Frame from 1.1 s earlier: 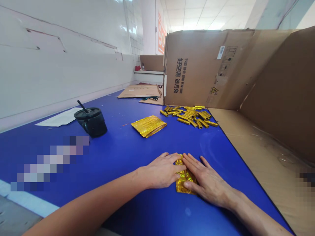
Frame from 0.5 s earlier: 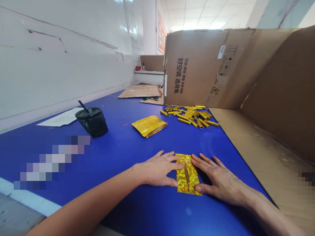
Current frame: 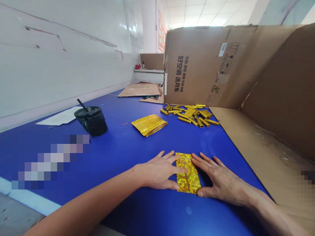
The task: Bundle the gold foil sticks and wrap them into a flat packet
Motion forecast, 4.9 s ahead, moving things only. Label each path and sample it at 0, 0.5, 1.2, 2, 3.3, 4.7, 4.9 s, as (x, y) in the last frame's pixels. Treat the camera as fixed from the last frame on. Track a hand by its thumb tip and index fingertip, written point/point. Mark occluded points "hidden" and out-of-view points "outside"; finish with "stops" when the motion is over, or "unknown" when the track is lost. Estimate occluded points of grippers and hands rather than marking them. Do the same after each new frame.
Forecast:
gold foil sheet: (188, 173) (187, 172) (188, 173) (188, 168) (187, 165) stops
left hand: (179, 191)/(190, 172) (179, 190)/(188, 171) (181, 201)/(190, 171) (183, 177)/(187, 172) (182, 171)/(185, 157) (183, 184)/(193, 170) (183, 184)/(192, 170)
right hand: (199, 195)/(192, 159) (198, 219)/(178, 185) (205, 196)/(190, 189) (199, 192)/(195, 183) (193, 169)/(195, 173) (194, 166)/(195, 169) (194, 165)/(195, 169)

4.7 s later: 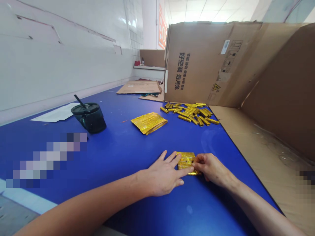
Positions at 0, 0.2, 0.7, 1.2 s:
right hand: (194, 164)/(196, 168) (195, 164)/(195, 168) (196, 167)/(196, 164) (200, 169)/(198, 165)

